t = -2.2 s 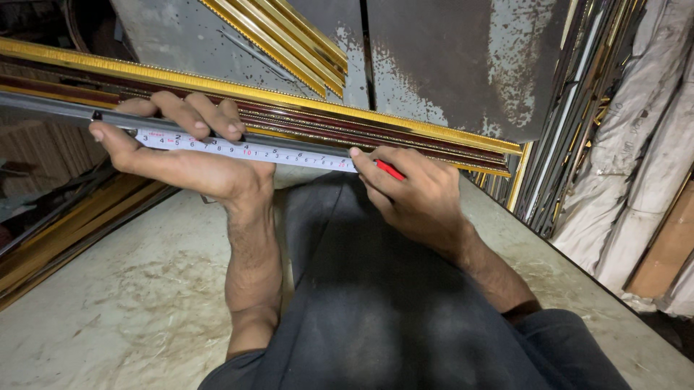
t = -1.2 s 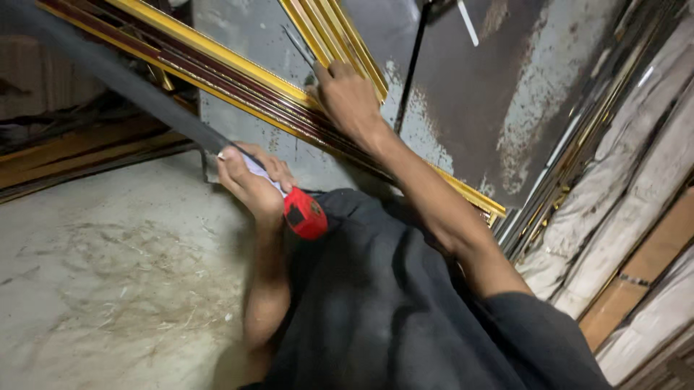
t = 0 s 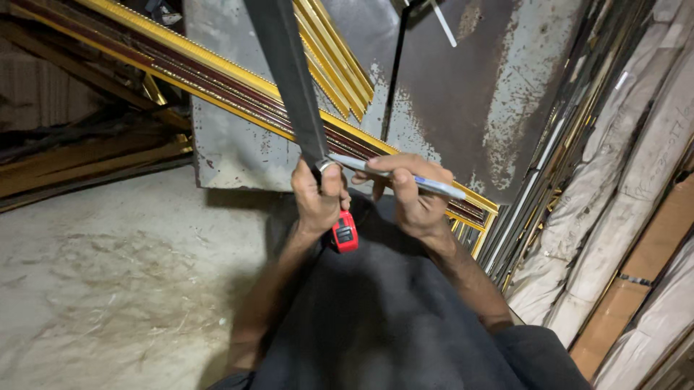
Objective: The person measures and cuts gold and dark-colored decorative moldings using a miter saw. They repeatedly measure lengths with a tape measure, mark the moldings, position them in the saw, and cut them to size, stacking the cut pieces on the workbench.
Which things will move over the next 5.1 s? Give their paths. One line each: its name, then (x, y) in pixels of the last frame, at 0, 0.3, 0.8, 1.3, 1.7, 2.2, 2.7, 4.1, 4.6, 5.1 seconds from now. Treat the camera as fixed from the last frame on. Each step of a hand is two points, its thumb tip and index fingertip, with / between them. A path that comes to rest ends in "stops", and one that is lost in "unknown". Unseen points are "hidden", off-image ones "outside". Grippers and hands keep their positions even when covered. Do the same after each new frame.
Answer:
red tape measure: (345, 231) (355, 233) (348, 226) (343, 162) (299, 177) (305, 176) stops
grey marker pen: (396, 177) (390, 208) (449, 150) (378, 170) (286, 145) (292, 159) stops
gold molding with dark back: (291, 81) (322, 88) (287, 83) (213, 83) (160, 102) (214, 94) (350, 69) (352, 72) (359, 76) (368, 83)
left hand: (333, 166)/(333, 158) (351, 164)/(336, 150) (332, 155)/(328, 149) (241, 116)/(247, 111) (207, 147)/(186, 145) (207, 136)/(200, 121) (353, 75)/(348, 54) (325, 56)/outside (333, 61)/outside (333, 71)/outside
right hand: (398, 168)/(374, 162) (396, 190)/(370, 193) (429, 138)/(418, 137) (336, 176)/(362, 163) (306, 187)/(286, 163) (304, 177)/(290, 154) (399, 138)/(412, 121) (401, 133)/(404, 131) (406, 138)/(409, 134) (415, 138)/(417, 132)

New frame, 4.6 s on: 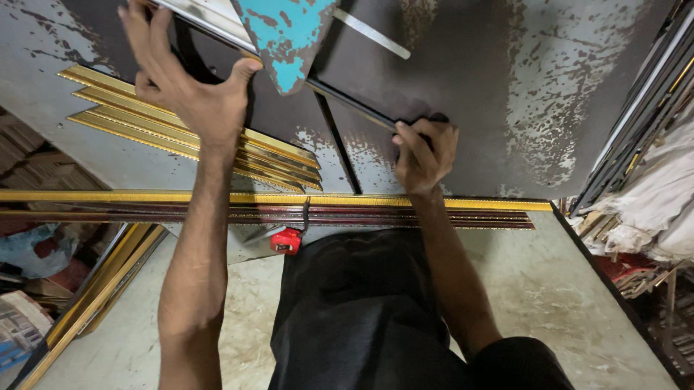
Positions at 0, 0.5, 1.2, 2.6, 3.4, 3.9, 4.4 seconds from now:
gold molding with dark back: (298, 79) (317, 78) (249, 3) outside outside outside outside
short gold molding offcut: hidden hidden (386, 59) (433, 26) (439, 34) (443, 39) (418, 33)
left hand: (259, 66)/(152, 16) (269, 73)/(162, 15) (276, 23)/outside (289, 9)/outside (294, 19)/outside (295, 28)/outside (275, 23)/outside
right hand: (398, 130)/(399, 127) (414, 121)/(414, 112) (428, 95)/(442, 78) (444, 83)/(463, 66) (450, 88)/(467, 73) (449, 90)/(465, 75) (429, 90)/(449, 71)

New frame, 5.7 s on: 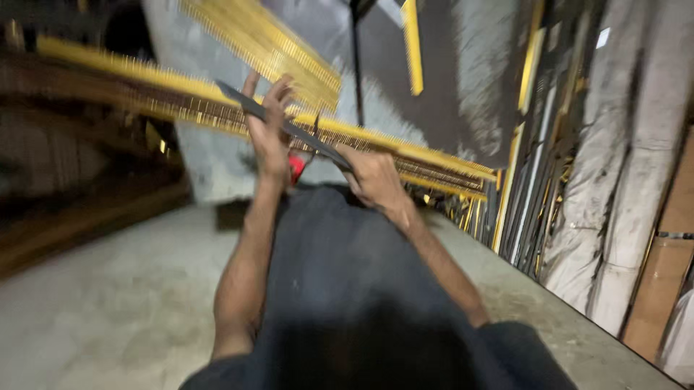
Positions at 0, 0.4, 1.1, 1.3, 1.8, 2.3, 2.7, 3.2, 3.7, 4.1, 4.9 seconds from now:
red tape measure: (295, 168) (295, 168) (365, 161) (374, 169) (365, 177) (380, 224) (380, 229) (379, 229) (425, 214) (437, 207) (449, 95)
gold molding with dark back: (287, 127) (236, 192) (309, 192) (311, 162) (241, 149) (255, 146) (257, 166) (253, 170) (239, 181) (249, 131) (315, 58)
left hand: (281, 111)/(254, 88) (285, 170)/(267, 143) (336, 186)/(352, 159) (332, 160)/(330, 151) (266, 117)/(267, 123) (160, 141)/(206, 90) (171, 181)/(228, 114) (166, 192)/(210, 124) (84, 201)/(115, 162) (152, 141)/(177, 99) (324, 58)/(280, 22)
right hand: (341, 167)/(339, 144) (358, 172)/(361, 140) (353, 178)/(353, 148) (356, 179)/(375, 155) (351, 183)/(356, 155) (360, 220)/(352, 204) (358, 225)/(349, 208) (356, 224)/(351, 207) (392, 220)/(400, 202) (403, 216)/(419, 167) (440, 95)/(456, 83)

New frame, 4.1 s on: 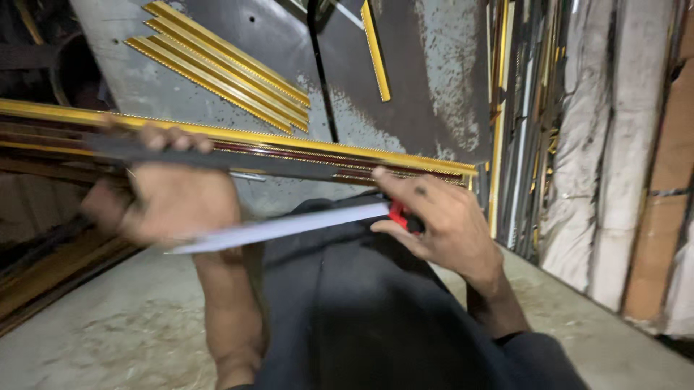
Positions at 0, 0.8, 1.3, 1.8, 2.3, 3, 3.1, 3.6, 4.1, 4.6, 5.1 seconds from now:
red tape measure: (403, 216) (419, 106) (422, 112) (420, 108) (417, 107) (430, 115) (430, 115) (417, 110) (420, 116) (434, 120) (412, 116)
gold molding with dark back: (211, 158) (277, 67) (284, 68) (281, 67) (274, 61) (286, 71) (286, 70) (267, 61) (267, 65) (283, 72) (255, 57)
left hand: (109, 186)/(129, 138) (286, 66)/(235, 35) (284, 79)/(243, 43) (283, 76)/(239, 42) (279, 76)/(234, 40) (293, 86)/(240, 42) (293, 86)/(240, 42) (281, 79)/(225, 36) (282, 86)/(226, 38) (292, 91)/(242, 44) (280, 79)/(216, 30)
right hand: (378, 223)/(386, 172) (410, 87)/(423, 73) (414, 94)/(424, 82) (412, 93)/(421, 79) (409, 90)/(419, 77) (419, 96)/(429, 85) (419, 96)/(428, 85) (410, 92)/(420, 79) (412, 96)/(422, 83) (421, 99)/(431, 89) (408, 94)/(418, 82)

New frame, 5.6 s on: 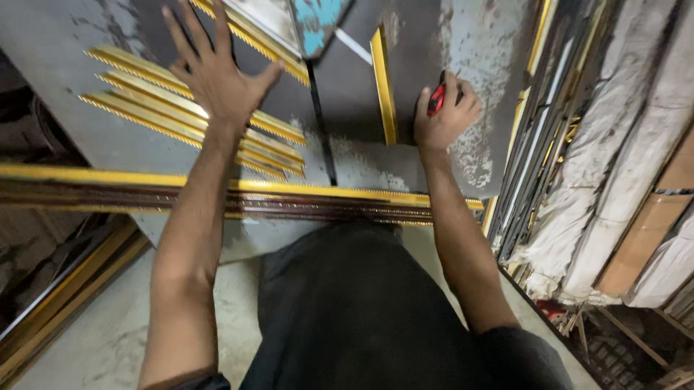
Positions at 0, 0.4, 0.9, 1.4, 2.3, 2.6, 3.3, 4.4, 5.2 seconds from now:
red tape measure: (437, 99) (452, 81) (452, 81) (452, 81) (452, 81) (452, 81) (452, 81) (443, 100) (384, 224)
gold molding with dark back: (247, 32) (268, 81) (234, 147) (210, 82) (315, 200) (171, 178) (237, 230) (256, 208) (259, 247)
short gold molding offcut: (384, 86) (384, 86) (368, 110) (303, 72) (305, 184) (132, 168) hidden hidden hidden
left hand: (280, 71)/(220, 6) (276, 78)/(279, 82) (274, 143)/(253, 130) (262, 77)/(258, 47) (305, 172)/(297, 157) (160, 191)/(150, 179) (258, 210)/(257, 208) (265, 199)/(267, 197) (219, 235)/(238, 204)
right hand: (426, 91)/(449, 71) (403, 108)/(425, 86) (417, 112)/(417, 101) (355, 56)/(358, 37) (328, 177)/(332, 167) (305, 211)/(303, 193) (310, 238)/(313, 221) (417, 134)/(444, 106) (355, 257)/(357, 241)

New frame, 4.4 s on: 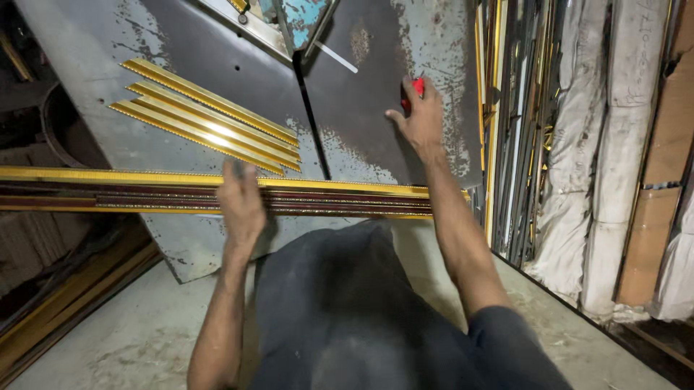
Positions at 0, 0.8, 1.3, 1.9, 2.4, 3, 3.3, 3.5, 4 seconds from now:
red tape measure: (413, 93) (371, 201) (391, 249) (378, 247) (389, 247) (380, 236) (375, 235) (372, 226) (411, 120)
gold molding with dark back: (241, 179) (241, 198) (246, 233) (223, 249) (201, 239) (203, 233) (203, 233) (207, 222) (246, 65)
left hand: (248, 166)/(252, 171) (200, 176)/(220, 157) (171, 240)/(219, 197) (133, 271)/(187, 219) (72, 281)/(99, 253) (75, 273)/(97, 237) (78, 268)/(105, 233) (84, 256)/(111, 211) (193, 19)/(145, 7)
right hand: (390, 112)/(410, 80) (341, 213)/(341, 197) (346, 265)/(340, 251) (337, 266)/(334, 250) (351, 263)/(357, 255) (346, 258)/(352, 246) (341, 255)/(348, 243) (345, 245)/(350, 231) (383, 120)/(404, 92)

